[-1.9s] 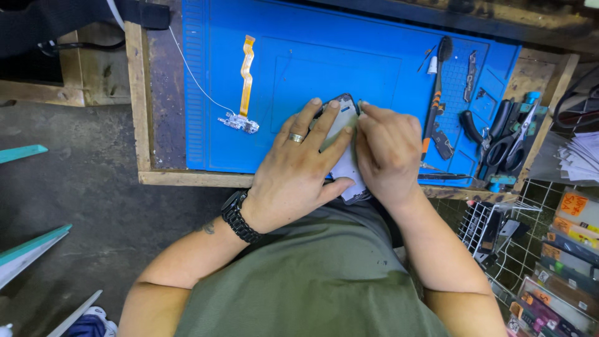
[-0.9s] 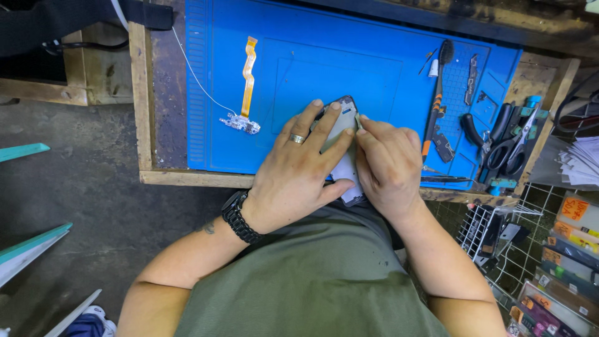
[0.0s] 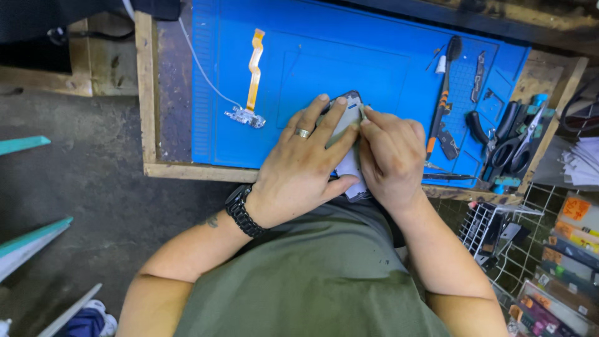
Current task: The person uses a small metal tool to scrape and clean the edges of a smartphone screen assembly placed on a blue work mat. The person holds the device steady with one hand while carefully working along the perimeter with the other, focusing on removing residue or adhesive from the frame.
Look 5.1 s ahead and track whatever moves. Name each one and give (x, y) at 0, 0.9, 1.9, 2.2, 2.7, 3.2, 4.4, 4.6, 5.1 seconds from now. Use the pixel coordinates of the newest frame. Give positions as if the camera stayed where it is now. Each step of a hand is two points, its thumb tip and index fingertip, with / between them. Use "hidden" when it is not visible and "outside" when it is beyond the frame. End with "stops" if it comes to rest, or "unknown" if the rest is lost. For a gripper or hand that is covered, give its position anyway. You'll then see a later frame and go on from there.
small metal scraper knife with brown handle: (369, 127) (368, 125) (369, 130) (369, 127) (372, 124) (372, 132) (387, 129) (381, 141) (371, 133)
right hand: (363, 134)/(364, 125) (362, 129)/(363, 121) (362, 135)/(361, 125) (362, 133)/(361, 123) (366, 127)/(367, 117) (364, 137)/(364, 129) (370, 114)/(375, 111) (368, 127)/(372, 125) (364, 134)/(363, 125)

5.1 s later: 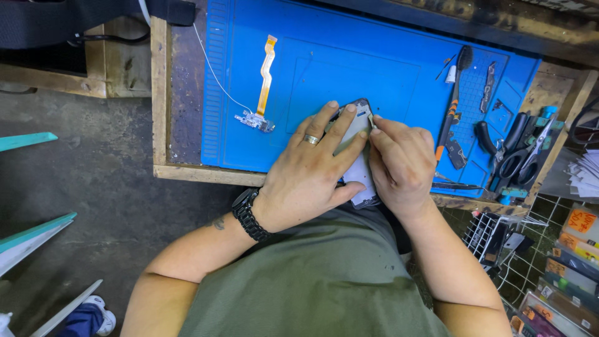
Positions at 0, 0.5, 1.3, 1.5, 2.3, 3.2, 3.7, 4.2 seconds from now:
small metal scraper knife with brown handle: (381, 139) (380, 139) (376, 134) (380, 127) (385, 141) (379, 139) stops
right hand: (374, 140)/(374, 132) (372, 140)/(373, 131) (370, 135)/(370, 126) (372, 126)/(375, 119) (374, 137)/(376, 132) stops

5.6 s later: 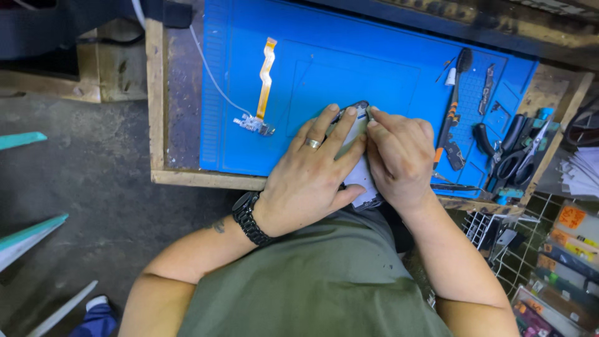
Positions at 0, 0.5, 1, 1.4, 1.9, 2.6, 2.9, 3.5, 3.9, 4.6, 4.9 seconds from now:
smartphone frame with silver plate: (358, 156) (360, 158) (365, 172) (371, 177) (369, 177) (369, 177) (369, 177) (367, 176) stops
small metal scraper knife with brown handle: (378, 133) (412, 154) (397, 172) (404, 178) (397, 174) (395, 171) (392, 171) (394, 173) (388, 166) (401, 163) (391, 169)
left hand: (361, 190)/(364, 132) (357, 192)/(362, 139) (353, 207)/(366, 153) (364, 210)/(366, 158) (365, 211)/(363, 160) (365, 208)/(362, 159) stops
right hand: (370, 134)/(371, 124) (394, 137)/(401, 129) (384, 164)/(389, 153) (386, 169)/(389, 158) (380, 169)/(383, 162) (382, 166)/(384, 160) (378, 167)/(380, 159) (380, 166)/(382, 159) (376, 162)/(377, 154) (385, 157)/(391, 148) (376, 163)/(379, 155)

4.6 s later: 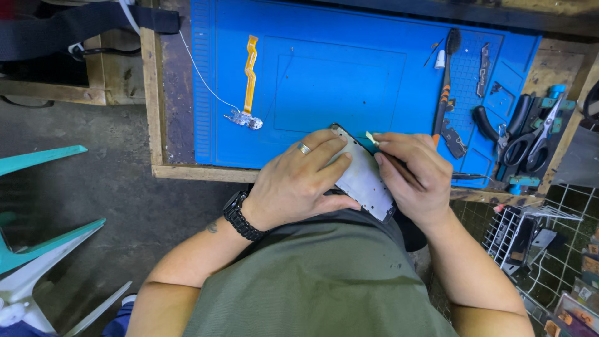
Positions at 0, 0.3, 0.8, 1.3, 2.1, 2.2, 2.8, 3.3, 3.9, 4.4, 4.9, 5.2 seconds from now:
small metal scraper knife with brown handle: (393, 160) (383, 167) (367, 153) (392, 165) (368, 131) (365, 128) (409, 137) (368, 160) (362, 155) (360, 152) (364, 154) (371, 157)
right hand: (377, 154)/(381, 145) (367, 160)/(369, 153) (355, 153)/(356, 141) (371, 158)/(374, 150) (353, 147)/(352, 131) (353, 146)/(349, 130) (388, 130)/(393, 110) (359, 158)/(358, 143) (357, 157)/(355, 143) (354, 154)/(352, 141) (359, 157)/(357, 143) (363, 160)/(361, 148)

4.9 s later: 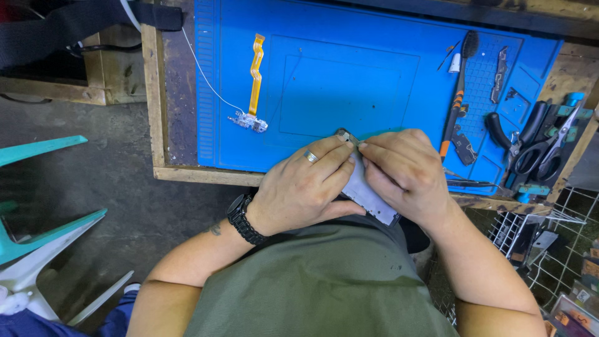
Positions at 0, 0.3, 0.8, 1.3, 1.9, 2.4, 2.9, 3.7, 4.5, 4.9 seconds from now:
small metal scraper knife with brown handle: (373, 159) (379, 162) (376, 160) (366, 153) (361, 149) (369, 133) (347, 131) (348, 143) (377, 114) (369, 128)
right hand: (366, 161)/(365, 148) (371, 165)/(369, 153) (369, 163)/(366, 150) (363, 156)/(360, 142) (359, 153)/(355, 140) (361, 140)/(358, 125) (342, 143)/(333, 127) (340, 145)/(337, 135) (372, 118)/(366, 106) (363, 130)/(357, 118)

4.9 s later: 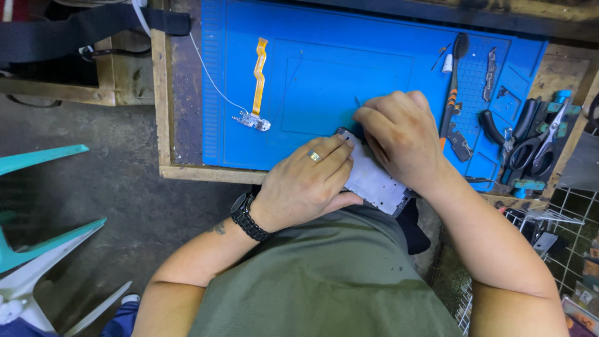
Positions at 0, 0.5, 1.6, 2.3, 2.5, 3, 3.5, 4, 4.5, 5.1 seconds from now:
smartphone frame with silver plate: (363, 172) (369, 170) (372, 176) (370, 175) (369, 174) (368, 175) (370, 175) (369, 175) (346, 177) (344, 179)
small metal scraper knife with brown handle: (370, 126) (484, 230) (442, 212) (440, 208) (441, 209) (438, 207) (440, 209) (439, 208) (419, 199) (418, 198)
left hand: (357, 203)/(349, 159) (356, 198)/(352, 162) (357, 205)/(358, 171) (357, 204)/(354, 171) (357, 204)/(354, 171) (358, 204)/(355, 172) (358, 204)/(354, 172) (358, 205)/(353, 173) (338, 208)/(338, 173) (337, 210)/(337, 175)
right hand: (364, 129)/(358, 117) (459, 227)/(457, 215) (424, 202)/(434, 195) (421, 198)/(430, 194) (423, 198)/(430, 193) (421, 197)/(428, 196) (423, 197)/(430, 194) (422, 196)/(429, 193) (402, 195)/(408, 189) (402, 194)/(407, 189)

